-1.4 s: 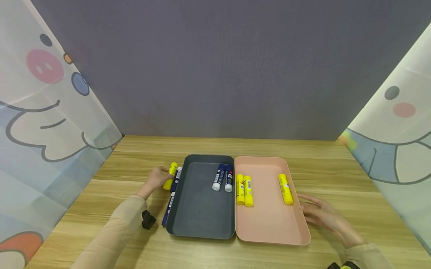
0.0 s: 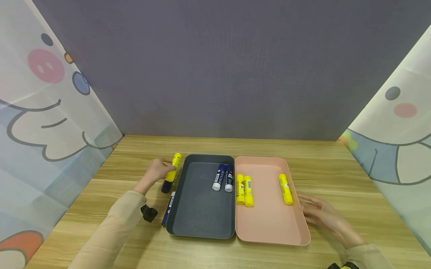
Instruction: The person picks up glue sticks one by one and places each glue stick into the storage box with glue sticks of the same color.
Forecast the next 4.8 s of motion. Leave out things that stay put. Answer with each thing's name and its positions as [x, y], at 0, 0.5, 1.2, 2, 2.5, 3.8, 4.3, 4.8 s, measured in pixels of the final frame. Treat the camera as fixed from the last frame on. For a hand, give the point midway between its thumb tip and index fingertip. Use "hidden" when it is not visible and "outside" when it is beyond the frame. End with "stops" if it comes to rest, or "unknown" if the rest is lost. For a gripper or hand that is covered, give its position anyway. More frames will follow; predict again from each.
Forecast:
yellow glue stick: [174, 167] [182, 164] [203, 163] [227, 166] [239, 169] [260, 181] [266, 186] [267, 188]
left hand: [170, 166] [179, 163] [202, 163] [228, 165] [241, 167] [262, 184] [269, 186] [270, 188]

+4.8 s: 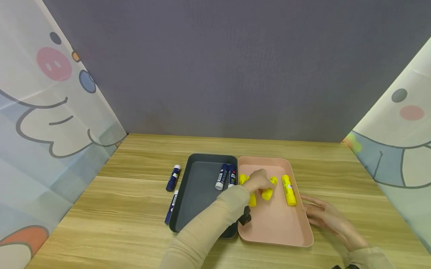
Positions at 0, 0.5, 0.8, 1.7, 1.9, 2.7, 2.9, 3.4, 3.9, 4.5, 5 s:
yellow glue stick: [270, 188] [271, 190] [271, 191] [282, 196] stops
left hand: [273, 188] [274, 190] [274, 192] [274, 193] [276, 192] [272, 185] [268, 183] [255, 179] [235, 175] [204, 171] [185, 172]

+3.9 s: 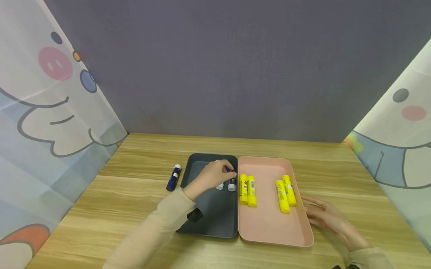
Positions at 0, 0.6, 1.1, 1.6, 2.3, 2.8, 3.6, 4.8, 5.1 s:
left hand: [235, 175] [204, 171] [185, 171] [174, 174] [169, 176] [170, 177] [171, 178] [170, 173] [172, 170]

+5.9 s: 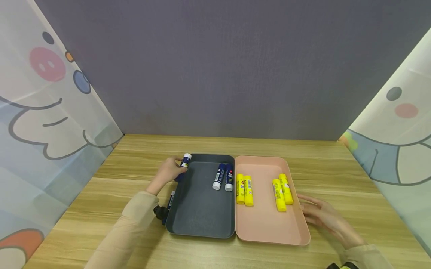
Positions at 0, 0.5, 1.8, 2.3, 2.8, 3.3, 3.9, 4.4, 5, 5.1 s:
dark blue glue stick: [183, 167] [195, 166] [210, 171] [210, 173] [210, 174] [210, 174] [208, 175] [192, 170] stops
left hand: [181, 166] [193, 165] [209, 170] [209, 172] [208, 173] [208, 174] [205, 172] [201, 170] [194, 170] [191, 170]

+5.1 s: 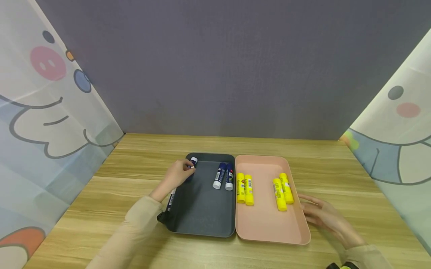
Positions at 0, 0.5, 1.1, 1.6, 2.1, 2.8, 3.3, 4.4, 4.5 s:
left hand: [192, 169] [180, 173] [170, 181] [164, 192] [166, 198] [167, 201] [166, 203] [163, 198] [163, 196]

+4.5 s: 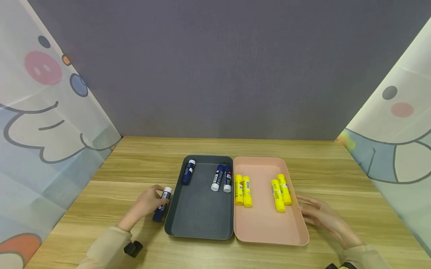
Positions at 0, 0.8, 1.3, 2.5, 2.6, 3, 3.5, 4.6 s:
dark blue glue stick: [162, 204] [164, 194] [172, 187] [195, 173] [196, 172] [201, 171] [203, 172] hidden
left hand: [161, 199] [163, 189] [172, 180] [195, 167] [196, 166] [201, 165] [203, 168] unknown

